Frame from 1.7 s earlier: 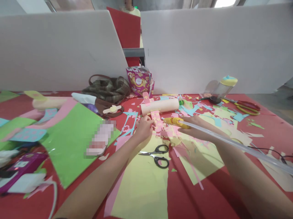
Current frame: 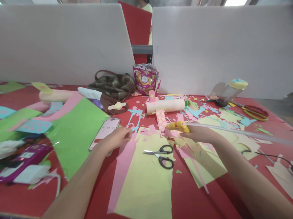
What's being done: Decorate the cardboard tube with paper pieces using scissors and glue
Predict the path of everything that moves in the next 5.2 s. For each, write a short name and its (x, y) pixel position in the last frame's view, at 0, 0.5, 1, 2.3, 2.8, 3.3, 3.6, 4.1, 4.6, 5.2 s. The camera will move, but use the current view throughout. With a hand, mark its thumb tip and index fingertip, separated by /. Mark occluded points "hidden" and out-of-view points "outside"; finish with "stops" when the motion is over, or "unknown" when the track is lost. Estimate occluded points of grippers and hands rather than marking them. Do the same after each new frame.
yellow hot glue gun: (179, 127) (178, 127) (179, 127) (188, 121) (188, 121) (189, 121) (191, 118) (197, 122) (197, 126) (202, 118)
left hand: (130, 138)/(129, 141) (129, 137)/(130, 140) (133, 133)/(133, 136) (164, 129)/(164, 130) (160, 128)/(164, 128) (158, 132)/(164, 131) (151, 129)/(156, 126) (151, 146)/(151, 147) (155, 159)/(154, 154) (157, 152)/(155, 152)
right hand: (183, 133)/(180, 134) (182, 134)/(182, 136) (183, 134)/(181, 135) (190, 128)/(196, 129) (191, 128)/(196, 129) (191, 128)/(195, 128) (193, 127)/(192, 122) (199, 127)/(200, 122) (205, 130)/(203, 126) (206, 123)/(207, 126)

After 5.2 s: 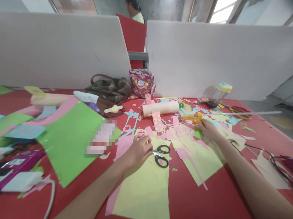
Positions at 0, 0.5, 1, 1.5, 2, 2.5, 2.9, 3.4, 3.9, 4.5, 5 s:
small yellow paper scrap: hidden hidden (176, 144) (176, 144) (178, 144) (157, 144) (138, 126) (138, 125) (143, 129) (155, 142) (157, 142)
left hand: (153, 152)/(152, 152) (154, 150)/(152, 152) (152, 148)/(151, 151) (153, 150)/(153, 153) (156, 152)/(155, 153) (156, 148)/(155, 143) (138, 130)/(136, 128) (135, 132)/(135, 127) (140, 134)/(142, 131) (154, 145)/(157, 140) (156, 148)/(158, 140)
right hand: (198, 123)/(199, 126) (196, 125)/(199, 121) (186, 136)/(188, 137) (177, 145)/(176, 147) (183, 138)/(179, 136) (167, 155)/(161, 146) (155, 145)/(153, 144) (141, 139)/(141, 138) (156, 131)/(153, 131) (157, 145)/(157, 147) (158, 145)/(157, 146)

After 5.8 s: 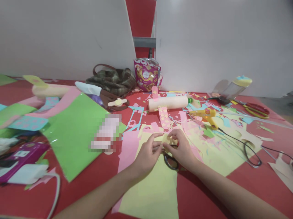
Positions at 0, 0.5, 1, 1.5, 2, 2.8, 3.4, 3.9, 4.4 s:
black-handled scissors: (170, 158) (170, 158) (170, 158) (170, 158) (170, 158) (169, 153) (175, 145) (172, 156) (168, 162)
small yellow paper scrap: (165, 139) (163, 139) (165, 143) (163, 144) (156, 138) (157, 138) (153, 135) (150, 134) (153, 139)
left hand: (165, 146)/(163, 136) (165, 147)/(163, 135) (166, 146)/(166, 147) (165, 145)/(165, 152) (161, 138)/(160, 145) (161, 139)/(160, 144) (155, 136)/(155, 141) (155, 134)/(152, 141) (157, 139)/(154, 146)
right hand: (166, 143)/(167, 138) (171, 149)/(168, 147) (165, 145)/(169, 144) (164, 145)/(168, 144) (179, 154)/(177, 153) (174, 157)/(172, 162) (181, 150)/(183, 154) (181, 158)/(173, 160) (181, 169)/(171, 168)

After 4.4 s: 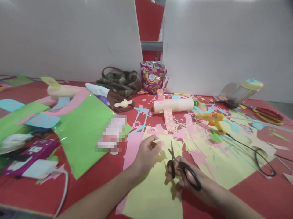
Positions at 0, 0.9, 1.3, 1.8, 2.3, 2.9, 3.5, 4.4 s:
black-handled scissors: (178, 166) (172, 167) (172, 167) (172, 168) (172, 168) (174, 168) (173, 171) (184, 164)
small yellow paper scrap: (158, 141) (163, 146) (164, 147) (164, 145) (165, 145) (168, 147) (162, 147) (174, 173)
left hand: (163, 142)/(159, 149) (165, 145)/(160, 154) (165, 145)/(161, 154) (165, 145)/(161, 153) (166, 145)/(161, 153) (169, 148)/(165, 156) (164, 150)/(159, 155) (172, 177)/(174, 183)
right hand: (189, 174)/(178, 172) (175, 177)/(173, 177) (175, 176)/(173, 177) (175, 178)/(175, 177) (174, 178)/(176, 175) (177, 175)/(178, 174) (172, 175)/(179, 176) (174, 173)/(184, 165)

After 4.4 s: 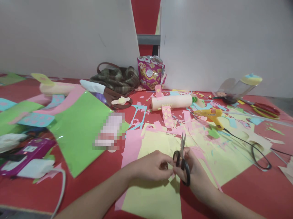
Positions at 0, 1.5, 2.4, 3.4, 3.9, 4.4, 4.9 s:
black-handled scissors: (182, 160) (181, 157) (187, 155) (187, 156) (185, 155) stops
small yellow paper scrap: (172, 168) (165, 133) (178, 131) stops
left hand: (170, 172)/(172, 178) (167, 135)/(159, 143) (177, 136)/(170, 141) stops
right hand: (172, 169)/(182, 161) (187, 169)/(181, 159) (195, 166)/(185, 157) (194, 165)/(185, 158) (193, 165)/(185, 159) (192, 165)/(185, 160) (188, 166)/(185, 159)

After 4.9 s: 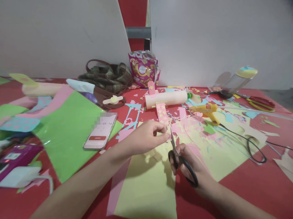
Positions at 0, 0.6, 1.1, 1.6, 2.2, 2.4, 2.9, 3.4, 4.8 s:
small yellow paper scrap: (169, 131) (169, 132) (168, 132) (172, 133) (172, 133) (173, 133) (175, 137) (175, 137) (175, 140)
left hand: (170, 135)/(161, 141) (170, 136)/(160, 141) (169, 137)/(159, 143) (172, 136)/(165, 144) (172, 136)/(165, 144) (174, 136)/(167, 144) (178, 136)/(171, 146) (175, 138)/(170, 147) (175, 140)/(172, 149)
right hand: (180, 166)/(178, 159) (181, 165)/(178, 158) (181, 164)/(178, 158) (186, 162)/(179, 156) (186, 160)/(180, 157) (183, 158)/(180, 157) (189, 160)/(181, 156) (186, 159)/(180, 159) (178, 161)/(178, 160)

